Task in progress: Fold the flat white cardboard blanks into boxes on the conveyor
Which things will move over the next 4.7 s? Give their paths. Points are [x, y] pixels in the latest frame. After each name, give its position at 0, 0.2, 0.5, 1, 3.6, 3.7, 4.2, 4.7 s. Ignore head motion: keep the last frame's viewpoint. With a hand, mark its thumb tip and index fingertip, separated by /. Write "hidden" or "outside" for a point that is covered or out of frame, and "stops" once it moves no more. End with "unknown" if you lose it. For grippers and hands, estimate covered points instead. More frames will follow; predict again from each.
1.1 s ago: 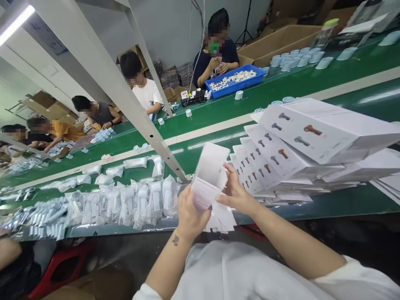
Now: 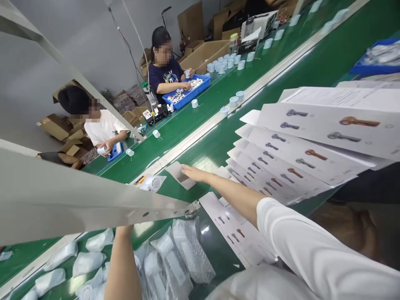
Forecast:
white cardboard box: [181, 175] [189, 180] [193, 176] [193, 175] [222, 156] stops
white cardboard box: hidden hidden hidden hidden hidden [228, 218] [239, 218] [226, 261]
white cardboard box: [228, 227] [228, 227] [228, 227] [228, 227] [228, 227] [228, 227] [228, 227] [220, 223]
bubble-wrapped handheld fan: hidden [171, 175] [181, 169] [187, 168] hidden hidden hidden hidden
bubble-wrapped handheld fan: hidden hidden hidden hidden [211, 211] [214, 215] [225, 212] hidden
right hand: [180, 173]/[177, 167] [179, 171]/[175, 166] [183, 167]/[180, 166] [187, 164]/[185, 166] unknown

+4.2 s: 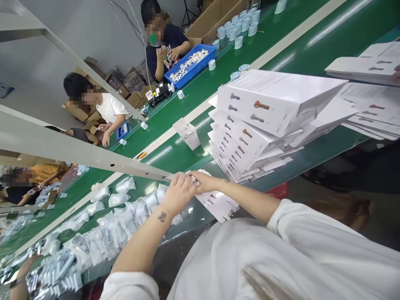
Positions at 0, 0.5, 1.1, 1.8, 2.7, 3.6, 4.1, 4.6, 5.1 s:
white cardboard box: [194, 181] [171, 201] [157, 195] [136, 186] stops
white cardboard box: [217, 204] [210, 195] [222, 194] [204, 180] [203, 211] [186, 196] [190, 200] [193, 197] [198, 204]
left hand: [190, 194]/[192, 191] [160, 218]/[168, 216] [150, 163]/[150, 162] [173, 204]/[176, 195] [185, 256]/[194, 261] [159, 228]/[150, 213] [158, 220]/[156, 203] [164, 229]/[159, 213] [173, 242]/[163, 221]
right hand: [195, 194]/[185, 177] [209, 193]/[209, 178] [222, 191]/[219, 187] [192, 207]/[192, 173] outside/[180, 230] [179, 260]/[161, 235] [176, 247]/[162, 230] [176, 245]/[162, 213] [185, 264]/[162, 225]

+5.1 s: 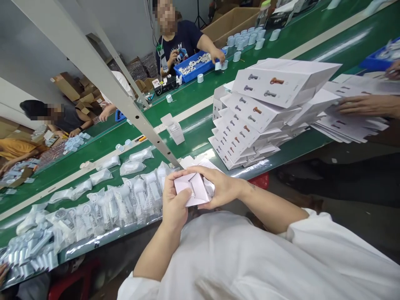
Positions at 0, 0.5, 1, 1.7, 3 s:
white cardboard box: [192, 189] [189, 190] [158, 172] [154, 145] [154, 144]
bubble-wrapped handheld fan: [141, 155] [141, 155] [141, 155] [141, 145] [140, 137]
left hand: [191, 187]/[180, 174] [176, 189]/[181, 182] [151, 188]/[142, 185] [139, 151]/[138, 148] [139, 145]/[145, 145]
right hand: [198, 208]/[183, 171] [205, 219]/[199, 233] [161, 190]/[162, 159] [152, 153]/[159, 141] [151, 141]/[153, 140]

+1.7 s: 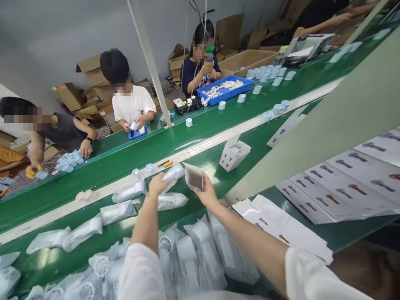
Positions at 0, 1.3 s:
bubble-wrapped handheld fan: [173, 174] [198, 167]
left hand: [169, 182]/[166, 177] [188, 182]/[195, 180]
right hand: [193, 189]/[199, 171] [193, 172]/[190, 168]

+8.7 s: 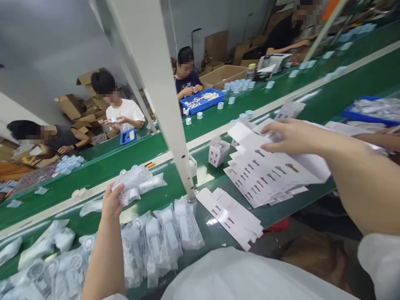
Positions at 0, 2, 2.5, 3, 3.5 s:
white cardboard box: [284, 146] [226, 146] stops
white cardboard box: hidden [167, 176] [174, 179] [182, 177] [182, 177]
white cardboard box: hidden [306, 144] [305, 145] [253, 174] [212, 197]
bubble-wrapped handheld fan: [130, 180] [160, 175] hidden hidden hidden
left hand: [124, 184]/[119, 183] [166, 187]/[167, 186] [173, 189]/[177, 184] [162, 182]/[162, 176] [126, 188]/[122, 187]
right hand: [256, 145]/[263, 137] [170, 196]/[167, 184] [258, 151]/[267, 141] unknown

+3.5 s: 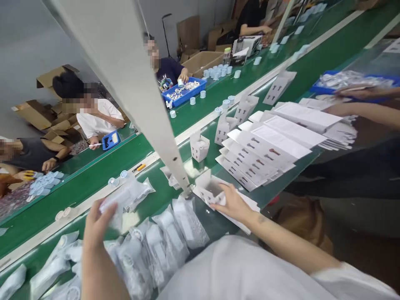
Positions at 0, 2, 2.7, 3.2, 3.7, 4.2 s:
white cardboard box: [171, 177] [171, 177] [188, 165] [191, 157] [193, 150] [196, 144]
white cardboard box: [211, 192] [229, 201] [190, 215] [188, 174] [188, 157] [188, 157]
white cardboard box: hidden hidden hidden hidden [268, 142] [279, 135]
bubble-wrapped handheld fan: [124, 198] [217, 200] hidden hidden hidden hidden
bubble-wrapped handheld fan: hidden [153, 188] [153, 188] [153, 188] [160, 176] [152, 188]
left hand: [116, 203]/[111, 202] [222, 214]/[217, 202] [176, 235]/[186, 233] unknown
right hand: [211, 203]/[215, 185] [221, 215]/[206, 195] [190, 174]/[195, 151] unknown

